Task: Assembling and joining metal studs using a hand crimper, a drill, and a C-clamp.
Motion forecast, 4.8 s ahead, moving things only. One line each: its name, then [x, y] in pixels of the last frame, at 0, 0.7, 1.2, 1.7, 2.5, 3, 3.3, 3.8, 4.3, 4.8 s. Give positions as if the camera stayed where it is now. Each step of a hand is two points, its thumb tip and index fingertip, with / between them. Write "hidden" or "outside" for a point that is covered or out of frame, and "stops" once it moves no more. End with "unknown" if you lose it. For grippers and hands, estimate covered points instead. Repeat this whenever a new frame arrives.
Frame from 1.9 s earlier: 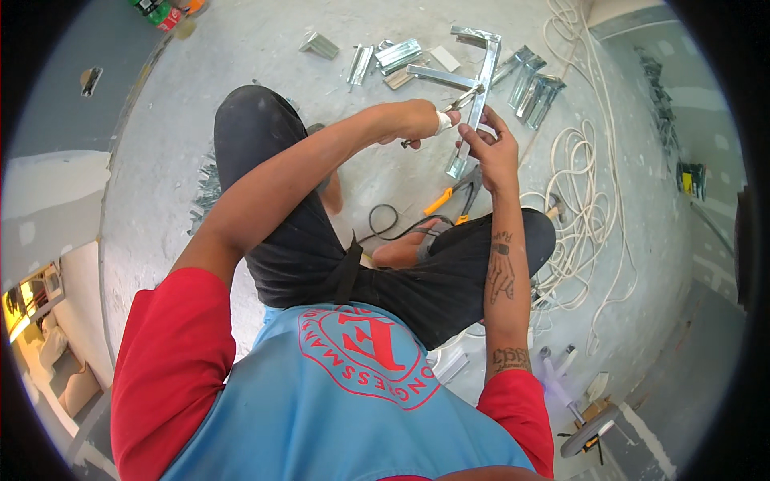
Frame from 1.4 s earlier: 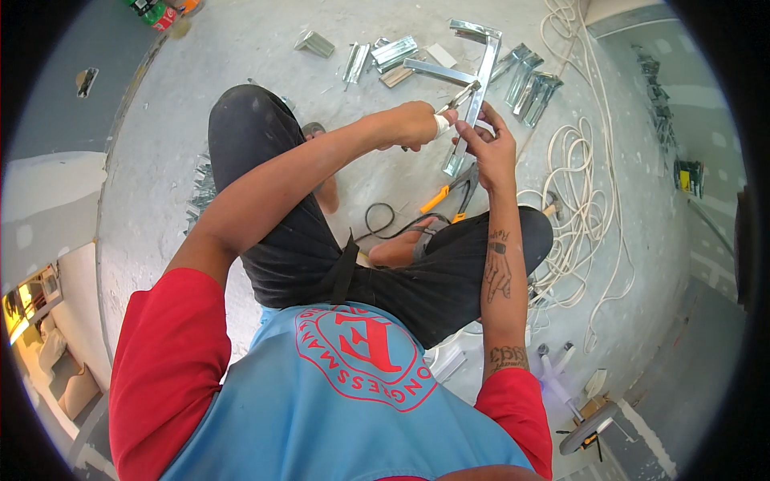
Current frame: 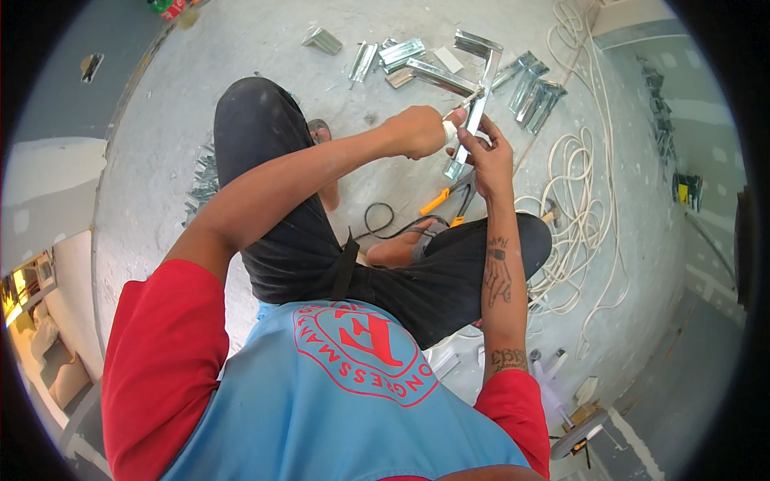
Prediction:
F-shaped metal stud assembly: [480, 96] [493, 96] [509, 94] [459, 109] [399, 150] [408, 153] [408, 155] stops
locking C-clamp pliers: [463, 106] [461, 113] [470, 101] [429, 117] [380, 153] [387, 157] [388, 157] [390, 156] [393, 153] [396, 147]
red electric drill: hidden hidden hidden hidden [508, 308] hidden hidden hidden [609, 344] [636, 110]
left hand: [467, 111]/[429, 143] [467, 123]/[432, 131] [456, 114]/[445, 106] [407, 121]/[408, 115] [370, 158]/[365, 154] [374, 161]/[375, 154] [376, 162]/[374, 156] [374, 163]/[378, 157] [373, 147]/[386, 145] [382, 148]/[391, 134]
right hand: [460, 129]/[473, 114] [466, 131]/[476, 111] [468, 133]/[503, 105] [601, 216]/[608, 211] [533, 232]/[538, 248] [511, 298]/[512, 301] [508, 294]/[512, 288] [536, 314]/[541, 300] [589, 342]/[601, 319] [637, 145]/[645, 133]

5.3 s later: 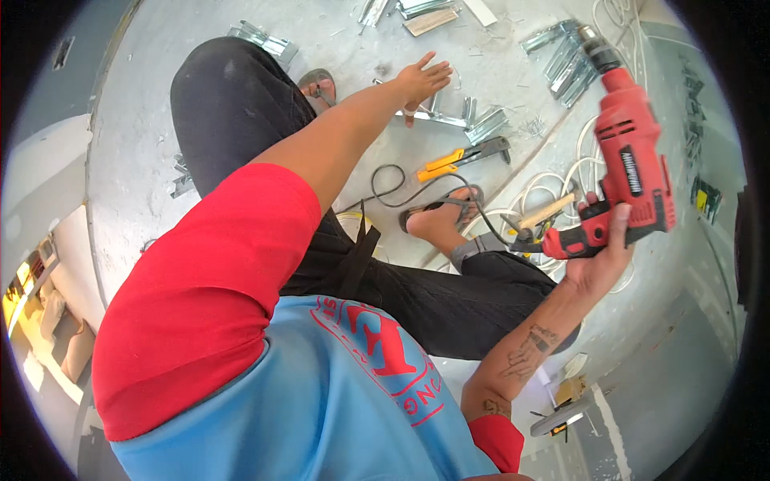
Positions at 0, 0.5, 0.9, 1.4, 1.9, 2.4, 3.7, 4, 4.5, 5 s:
F-shaped metal stud assembly: [437, 115] [437, 115] [437, 115] [460, 91] [592, 111] [632, 178] [454, 110] [446, 119] [438, 101] [439, 102]
locking C-clamp pliers: [414, 104] [415, 108] [415, 105] [439, 78] [535, 87] [568, 124] [435, 107] [428, 119] [417, 107] [423, 110]
red electric drill: [630, 162] [609, 185] [545, 152] [649, 190] [672, 316] [670, 316] [529, 162] [506, 156] [503, 145] [493, 125]
left hand: [407, 112]/[452, 78] [410, 113]/[440, 83] [402, 113]/[418, 84] [422, 78]/[432, 70] [530, 37]/[584, 44] [576, 60]/[642, 95] [422, 118]/[426, 104] [422, 132]/[419, 113] [428, 121]/[407, 102] [422, 120]/[408, 111]
right hand: [627, 203]/[625, 185] [603, 217]/[601, 209] [539, 177]/[556, 173] [631, 227]/[629, 202] [637, 349]/[658, 296] [636, 348]/[657, 296] [528, 178]/[537, 173] [505, 168]/[521, 162] [502, 157]/[525, 146] [493, 139]/[515, 128]

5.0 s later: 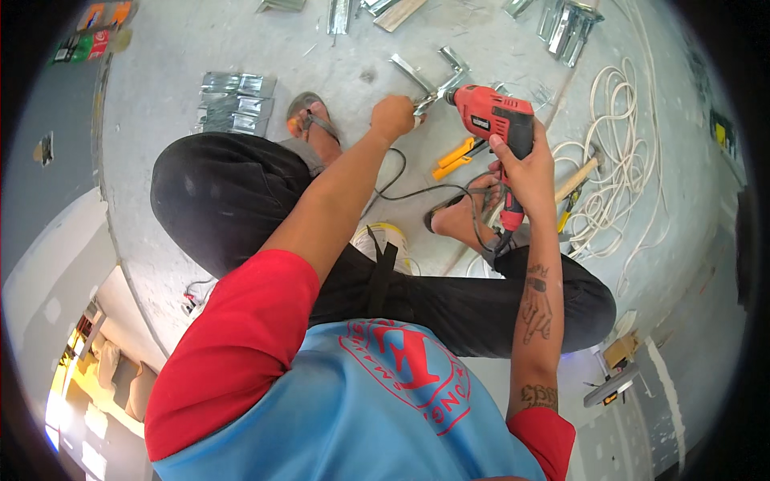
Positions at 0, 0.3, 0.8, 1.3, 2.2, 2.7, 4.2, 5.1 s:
locking C-clamp pliers: [421, 105] [421, 106] [422, 105] [423, 104] [424, 105] [426, 105] [399, 109] [399, 109]
red electric drill: [493, 118] [492, 115] [488, 112] [475, 107] [479, 109] [476, 110] [581, 205] [583, 206]
yellow-handled hand riveter: [461, 154] [461, 154] [461, 154] [461, 154] [461, 154] [461, 154] [461, 154] [478, 134]
left hand: [423, 116]/[407, 109] [420, 117]/[406, 110] [420, 116]/[407, 112] [419, 119]/[409, 113] [421, 120]/[410, 115] [421, 120]/[411, 115] [495, 117]/[488, 104] [447, 157]/[444, 141]
right hand: [495, 136]/[518, 114] [494, 133]/[517, 111] [492, 129]/[513, 106] [487, 130]/[495, 87] [501, 137]/[497, 91] [504, 137]/[486, 90] [581, 220]/[578, 206] [541, 96]/[545, 98]

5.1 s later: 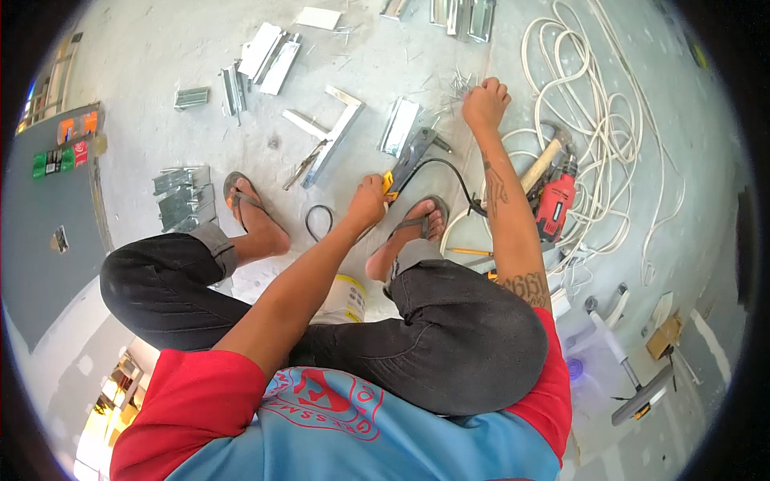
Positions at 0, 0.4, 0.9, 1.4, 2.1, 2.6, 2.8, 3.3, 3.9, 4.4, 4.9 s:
yellow-handled hand riveter: [407, 160] [409, 160] [396, 144] [298, 191] [331, 208] [323, 204] [293, 169] [301, 170] [362, 224] [368, 171] [366, 172]
small blind rivet: hidden [480, 107] [666, 286] [581, 345] [502, 444] [519, 324] [512, 59] [430, 20] hidden hidden hidden
left hand: [385, 192]/[377, 178] [391, 190]/[382, 170] [372, 165]/[368, 145] [251, 233]/[255, 246] [293, 242]/[316, 252] [305, 222]/[297, 259] [286, 196]/[296, 243] [231, 161]/[303, 152] [311, 228]/[344, 246] [362, 192]/[367, 200] [359, 193]/[374, 217]
right hand: [468, 90]/[474, 90] [485, 97]/[488, 99] [664, 284]/[682, 247] [566, 365]/[632, 309] [490, 441]/[588, 455] [456, 331]/[600, 281] [297, 266]/[333, 223] [311, 259]/[329, 241] [402, 179]/[385, 147] [350, 147]/[358, 151] [347, 148]/[357, 156]

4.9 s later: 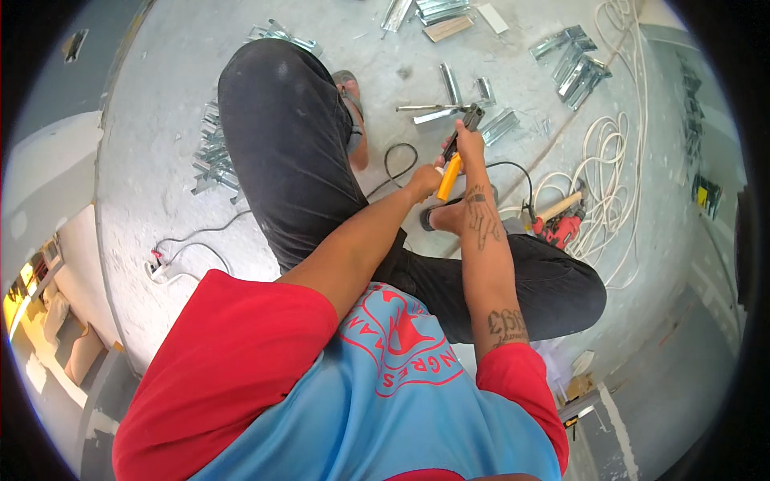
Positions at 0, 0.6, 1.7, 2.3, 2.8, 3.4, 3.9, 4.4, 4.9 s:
left hand: [444, 154]/[438, 180] [447, 155]/[450, 170] [440, 150]/[449, 167] [438, 147]/[440, 166] [438, 147]/[444, 164] [438, 145]/[442, 165] [441, 148]/[448, 163] [444, 145]/[446, 162] [437, 139]/[449, 157]
right hand: [457, 116]/[454, 126] [441, 129]/[437, 146] [439, 129]/[435, 149] [461, 123]/[461, 145] [444, 127]/[434, 146] [467, 119]/[461, 141] [438, 125]/[437, 147] [469, 128]/[468, 151] [445, 125]/[434, 142]

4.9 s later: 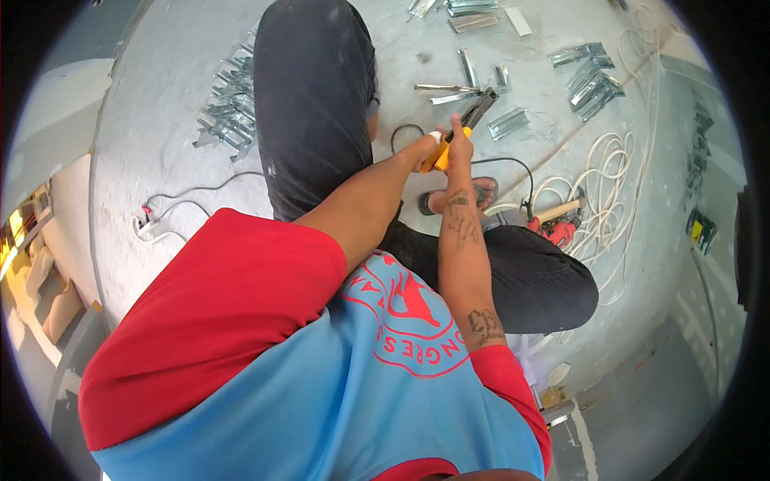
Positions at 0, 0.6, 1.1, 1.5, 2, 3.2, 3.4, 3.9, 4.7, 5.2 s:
F-shaped metal stud assembly: [469, 93] [469, 93] [469, 93] [469, 93] [469, 93] [469, 95] [468, 96] [468, 95] [596, 106] [615, 116]
locking C-clamp pliers: [442, 88] [442, 88] [442, 88] [442, 88] [442, 88] [436, 89] [436, 90] [439, 89] [435, 75] [480, 115]
yellow-handled hand riveter: [466, 123] [468, 124] [469, 121] [472, 124] [493, 146] [441, 143] stops
left hand: [447, 126]/[455, 146] [451, 131]/[452, 148] [447, 129]/[454, 145] [443, 128]/[454, 146] [463, 146]/[446, 164] [418, 85]/[418, 81] [420, 88]/[419, 84] [424, 91]/[417, 80] [420, 84]/[415, 80] [569, 45]/[563, 79]
right hand: [457, 113]/[443, 129] [459, 120]/[467, 139] [455, 111]/[445, 127] [451, 117]/[451, 137] [493, 142]/[494, 156] [437, 93]/[447, 102] [437, 93]/[446, 103] [440, 92]/[446, 98] [553, 119]/[548, 100] [570, 136]/[562, 106]

